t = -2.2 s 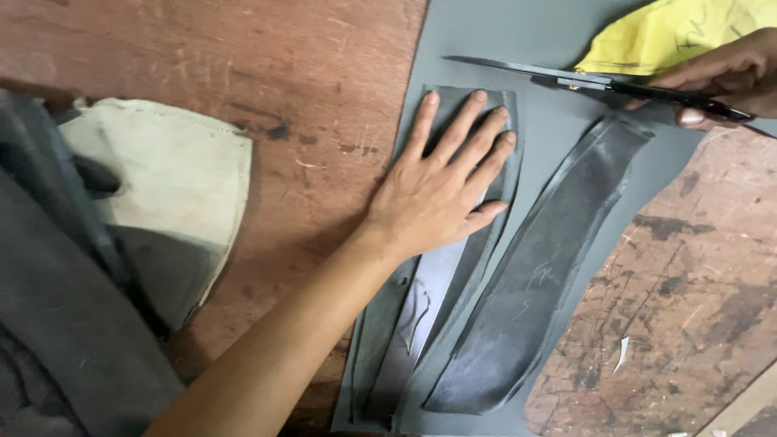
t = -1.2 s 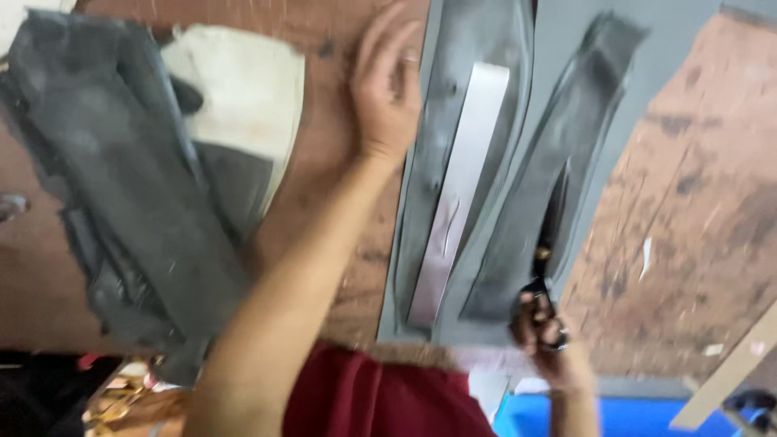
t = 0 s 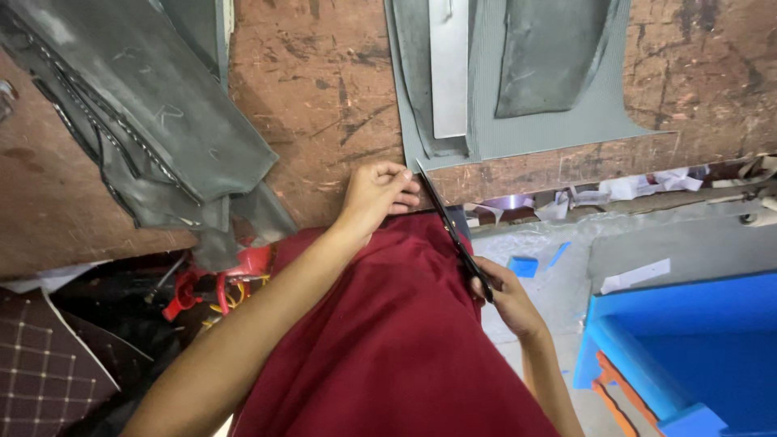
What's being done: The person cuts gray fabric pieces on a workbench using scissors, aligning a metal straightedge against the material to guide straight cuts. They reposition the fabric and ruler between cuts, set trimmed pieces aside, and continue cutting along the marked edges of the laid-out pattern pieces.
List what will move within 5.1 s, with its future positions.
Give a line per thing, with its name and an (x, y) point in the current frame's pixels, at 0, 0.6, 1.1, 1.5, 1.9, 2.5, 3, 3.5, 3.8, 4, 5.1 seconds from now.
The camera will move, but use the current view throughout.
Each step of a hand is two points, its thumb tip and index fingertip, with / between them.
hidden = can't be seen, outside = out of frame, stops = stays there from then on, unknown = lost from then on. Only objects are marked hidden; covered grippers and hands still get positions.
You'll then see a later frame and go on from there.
black-handled tailor scissors: (450, 227) (443, 223) (438, 214) (433, 200) (428, 189) (421, 170) (416, 157) (412, 143) (407, 132) (402, 174) (689, 85)
thin triangular gray fabric scrap: hidden hidden hidden hidden hidden (406, 152) (404, 153) (398, 152) (392, 159) (360, 168) hidden
left hand: (407, 173)/(412, 178) (406, 173)/(409, 180) (406, 173)/(410, 180) (407, 175)/(410, 179) (406, 175)/(410, 181) (404, 177)/(408, 182) (399, 178)/(403, 184) (393, 178)/(396, 185) (386, 182)/(388, 187) (356, 194)/(347, 200) (410, 124)/(433, 99)
right hand: (472, 286)/(459, 262) (453, 277)/(444, 256) (450, 271)/(445, 251) (444, 259)/(440, 241) (438, 248)/(435, 231) (428, 230)/(425, 213) (423, 216)/(416, 201) (419, 203)/(412, 189) (415, 200)/(409, 184) (425, 235)/(422, 217) (638, 135)/(632, 128)

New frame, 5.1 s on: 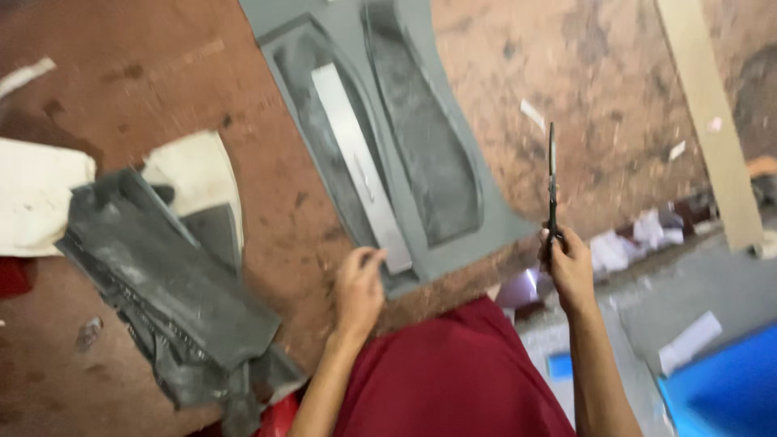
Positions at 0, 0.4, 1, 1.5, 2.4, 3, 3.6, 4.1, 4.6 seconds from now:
black-handled tailor scissors: (552, 194) (539, 113) stops
metal straightedge with handle: (361, 168) (361, 168) (365, 153) (413, 103) (410, 94) (409, 93) (408, 93) (406, 90) (411, 105)
left hand: (374, 270)/(383, 251) (327, 191)/(308, 177) (360, 163)/(355, 166) (410, 112)/(402, 112) (370, 40)/(363, 27) (367, 31)/(362, 14) (364, 26)/(357, 8) (363, 22)/(355, 2) unknown
right hand: (544, 231)/(542, 226) (540, 157)/(552, 145) (502, 150)/(499, 137) (487, 157)/(484, 144) (402, 99)/(397, 82) (402, 103)/(397, 90) (402, 106)/(395, 90) (401, 104)/(394, 87) (467, 174)/(462, 148)

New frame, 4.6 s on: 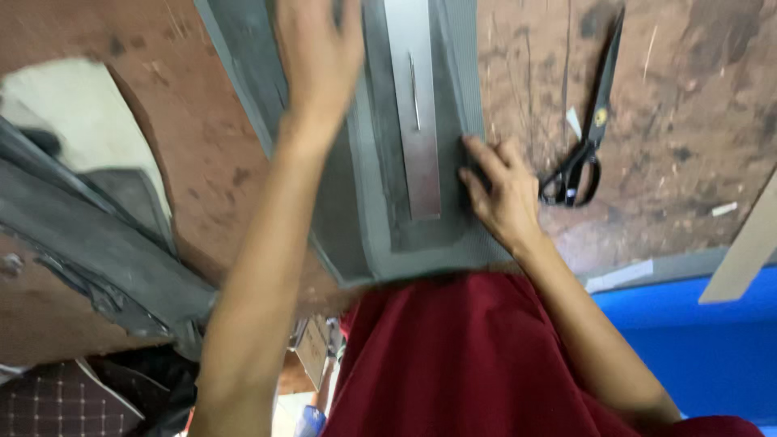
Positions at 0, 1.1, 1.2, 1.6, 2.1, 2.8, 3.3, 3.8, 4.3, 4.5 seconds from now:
dark curved pattern piece with holes: (322, 152) (314, 116) (306, 108) (264, 128) (386, 302) (307, 103) (302, 105) (181, 158) (169, 163) (169, 163)
curved gray fabric panel: (322, 158) (309, 130) (300, 123) (255, 144) (372, 340) (305, 124) (306, 128) (273, 144) stops
small white chalk stick: (725, 209) (725, 209) (725, 209) (725, 209) (725, 209) hidden hidden hidden hidden (711, 202)
right hand: (463, 174)/(468, 138) (363, 229)/(389, 196) (361, 227)/(380, 208) (363, 235)/(374, 224) (501, 296)/(503, 287) (676, 142)/(746, 147) (710, 134)/(726, 136) (717, 131)/(751, 127) (683, 175)/(702, 172) (685, 192)/(707, 193)

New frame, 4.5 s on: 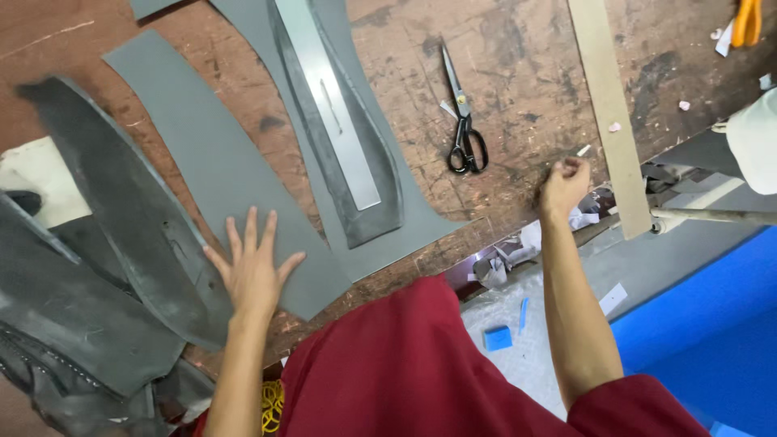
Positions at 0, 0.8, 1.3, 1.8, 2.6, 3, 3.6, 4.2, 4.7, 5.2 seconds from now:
small white chalk stick: (583, 152) (329, 215) (237, 179) (227, 176) (297, 284) (297, 272) (312, 277) (326, 282) (318, 298) (332, 294)
left hand: (307, 256)/(273, 211) (138, 276)/(119, 251) (221, 192)/(186, 143) (234, 198)/(200, 150) (321, 303)/(293, 244) (323, 305)/(293, 244) (323, 303)/(293, 243) (325, 302)/(293, 243) (326, 307)/(303, 242) (329, 306)/(308, 239)
right hand: (563, 151)/(577, 148) (350, 215)/(345, 207) (252, 181)/(254, 178) (248, 178)/(249, 177) (319, 284)/(314, 282) (314, 271)/(312, 269) (322, 273)/(322, 270) (341, 276)/(337, 269) (339, 292)/(329, 290) (347, 289)/(344, 288)

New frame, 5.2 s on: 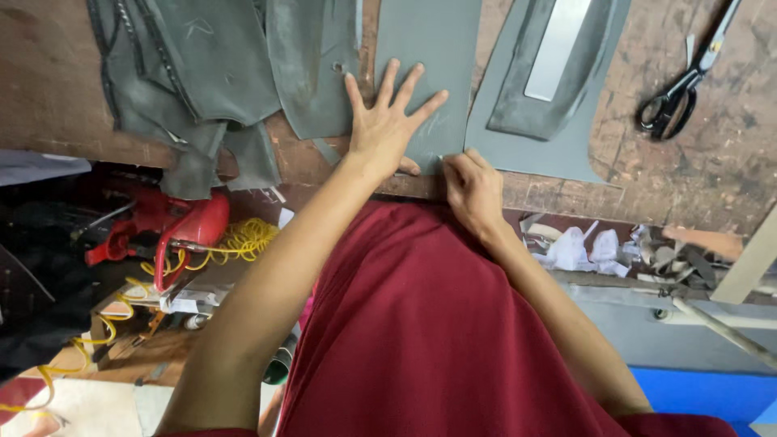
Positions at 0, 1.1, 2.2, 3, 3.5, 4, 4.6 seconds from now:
dark curved pattern piece with holes: (311, 30) (311, 30) (311, 30) (311, 30) (311, 30) (311, 30) outside
curved gray fabric panel: (425, 42) (425, 42) (425, 42) (431, 20) outside outside outside
small white chalk stick: (442, 159) (441, 146) (528, 136) (590, 136) (590, 91) (591, 93) (597, 85)
left hand: (412, 174)/(445, 91) (411, 172)/(453, 100) (414, 174)/(449, 102) (416, 48)/outside outside outside outside
right hand: (448, 167)/(446, 164) (448, 154)/(445, 153) (527, 143)/(528, 139) (591, 136)/(582, 134) (588, 91)/(594, 87) (589, 91)/(600, 88) (601, 79)/(609, 79)

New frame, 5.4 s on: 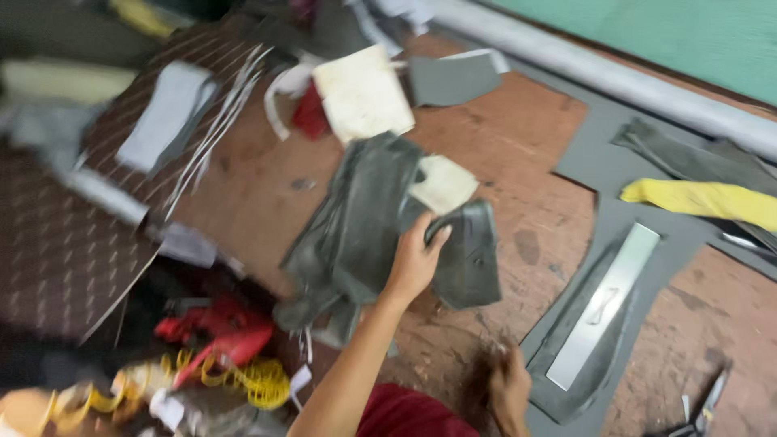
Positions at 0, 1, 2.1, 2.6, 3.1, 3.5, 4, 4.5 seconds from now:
dark curved pattern piece with holes: (466, 252) (349, 9) hidden hidden hidden hidden hidden hidden
small white chalk stick: (501, 348) hidden (602, 402) hidden hidden hidden hidden outside
left hand: (448, 231)/(441, 216) (380, 30)/outside (463, 145)/(475, 123) unknown
right hand: (501, 353)/(506, 340) (476, 328)/(477, 302) (582, 406)/(581, 383) (661, 401)/(668, 382) (558, 408)/(592, 367) (556, 416)/(600, 378) (624, 424)/(653, 402) outside

